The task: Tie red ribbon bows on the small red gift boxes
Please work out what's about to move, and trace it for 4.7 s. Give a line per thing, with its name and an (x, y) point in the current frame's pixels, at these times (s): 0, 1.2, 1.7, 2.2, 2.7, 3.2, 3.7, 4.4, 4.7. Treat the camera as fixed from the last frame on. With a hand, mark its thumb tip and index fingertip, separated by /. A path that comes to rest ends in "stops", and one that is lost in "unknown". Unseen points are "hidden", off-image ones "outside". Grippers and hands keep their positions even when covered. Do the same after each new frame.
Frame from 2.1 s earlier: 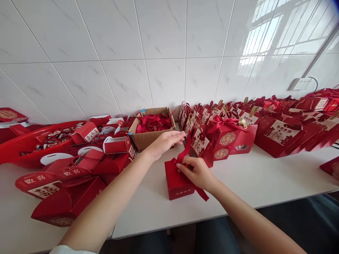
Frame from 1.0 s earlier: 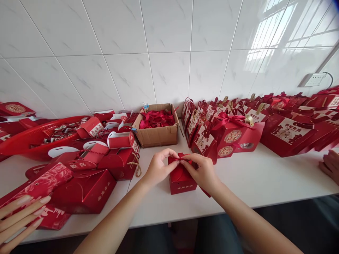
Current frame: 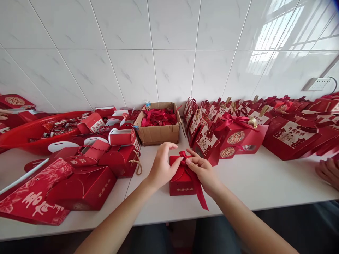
red satin ribbon: (184, 159) (183, 162) (181, 162) (180, 161) (181, 161) (180, 162) stops
left hand: (180, 157)/(180, 152) (179, 162)/(182, 162) (180, 165)/(178, 163) (180, 168)/(174, 166) (181, 165)/(176, 164) (180, 163)/(174, 166) (177, 167)/(178, 163) (173, 165)/(171, 164) (176, 167)/(177, 165)
right hand: (186, 158)/(181, 165) (197, 161)/(185, 157) (181, 156)/(190, 163) (182, 162)/(184, 164) (182, 161)/(187, 167) (182, 161)/(186, 168) (182, 160)/(183, 167) stops

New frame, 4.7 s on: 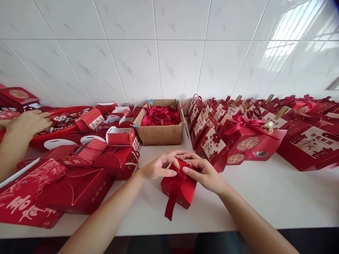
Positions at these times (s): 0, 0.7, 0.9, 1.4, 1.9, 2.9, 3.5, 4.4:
red satin ribbon: (180, 172) (180, 173) (180, 173) (181, 173) (184, 173) (185, 173) (186, 173) (188, 173)
left hand: (176, 176)/(178, 174) (174, 170)/(177, 174) (173, 170)/(177, 170) (178, 173)/(176, 176) (183, 168)/(177, 170) (184, 169)/(172, 173) (185, 172)/(174, 173) (187, 168)/(173, 175)
right hand: (183, 169)/(182, 176) (183, 169)/(183, 176) (183, 168)/(183, 175) (183, 168)/(183, 174) (184, 167)/(187, 174) (185, 165)/(194, 175) (187, 163)/(191, 174) (189, 161)/(193, 172)

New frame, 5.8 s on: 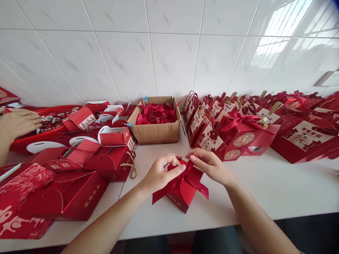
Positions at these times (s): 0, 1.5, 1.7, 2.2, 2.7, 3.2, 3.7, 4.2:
small red gift box with gold lettering: (181, 190) (182, 190) (182, 191) (182, 190) (183, 190) (184, 195) (187, 199) (189, 200)
red satin ribbon: (185, 174) (182, 174) (182, 174) (180, 173) (189, 176) (192, 180) (193, 183) (195, 179)
left hand: (185, 167)/(175, 175) (177, 164)/(173, 173) (176, 162)/(173, 174) (176, 161)/(180, 170) (184, 174)/(168, 175) (188, 180)/(174, 184) (188, 187)/(170, 185) (188, 181)/(169, 181)
right hand: (192, 158)/(194, 167) (181, 175)/(181, 177) (181, 179)/(182, 181) (181, 181)/(184, 183) (197, 169)/(195, 171) (197, 172)/(196, 175) (197, 167)/(196, 171) (201, 166)/(200, 173)

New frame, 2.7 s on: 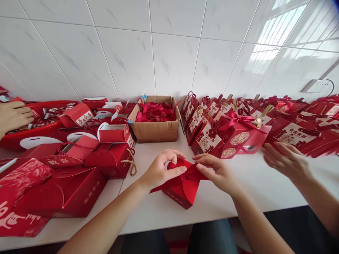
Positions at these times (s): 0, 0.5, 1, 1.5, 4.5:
small red gift box with gold lettering: (182, 186) (182, 188) (184, 193) (182, 195) (279, 156)
red satin ribbon: (188, 173) (191, 176) (191, 179) (192, 176) (286, 146)
left hand: (185, 169)/(170, 170) (189, 175)/(176, 178) (189, 181)/(171, 179) (189, 175)/(170, 176) (126, 164)/(122, 152)
right hand: (197, 165)/(195, 166) (198, 167)/(196, 170) (197, 162)/(196, 166) (201, 162)/(200, 169) (274, 182)/(276, 181)

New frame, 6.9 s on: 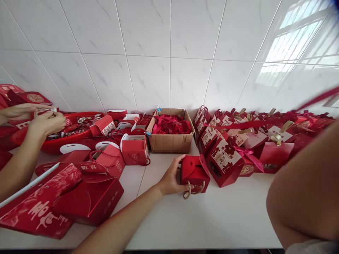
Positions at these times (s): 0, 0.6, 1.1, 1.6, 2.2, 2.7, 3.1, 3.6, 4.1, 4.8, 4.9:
small red gift box with gold rope handle: (194, 174) (189, 171) (190, 171) (192, 173) (192, 171) (198, 163) (198, 163) (193, 167) (192, 169) stops
red satin ribbon: hidden (238, 172) (234, 180) (228, 181) (225, 178) (228, 173) (222, 158) hidden hidden (202, 170) (202, 172)
left hand: (192, 189)/(184, 156) (186, 186)/(177, 151) (188, 188)/(180, 152) (188, 174)/(193, 156) (195, 159)/(195, 162) (195, 138)/(194, 141) (193, 147)/(188, 143) (191, 167)/(178, 168) (182, 160)/(173, 164) (177, 159)/(169, 165) (177, 159)/(169, 166)

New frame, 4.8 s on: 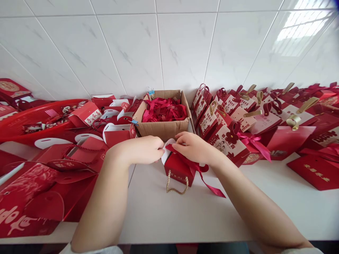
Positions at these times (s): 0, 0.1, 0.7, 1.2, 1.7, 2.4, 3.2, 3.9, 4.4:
red satin ribbon: (195, 165) (195, 167) (195, 167) (194, 168) (181, 150) (183, 149) (182, 150) (183, 150) (185, 150)
left hand: (166, 153)/(155, 160) (166, 153)/(155, 161) (166, 152)/(153, 159) (170, 143)/(162, 152) (134, 99)/(138, 109) (162, 122)/(157, 119) (169, 149)/(166, 150) (177, 150)/(168, 153) (179, 152)/(169, 155)
right hand: (174, 146)/(184, 155) (173, 145)/(184, 153) (172, 146)/(177, 154) (171, 146)/(175, 154) (193, 139)/(197, 145) (201, 155)/(202, 154) (202, 153)/(193, 153) (198, 150)/(203, 160) (205, 152)/(211, 160)

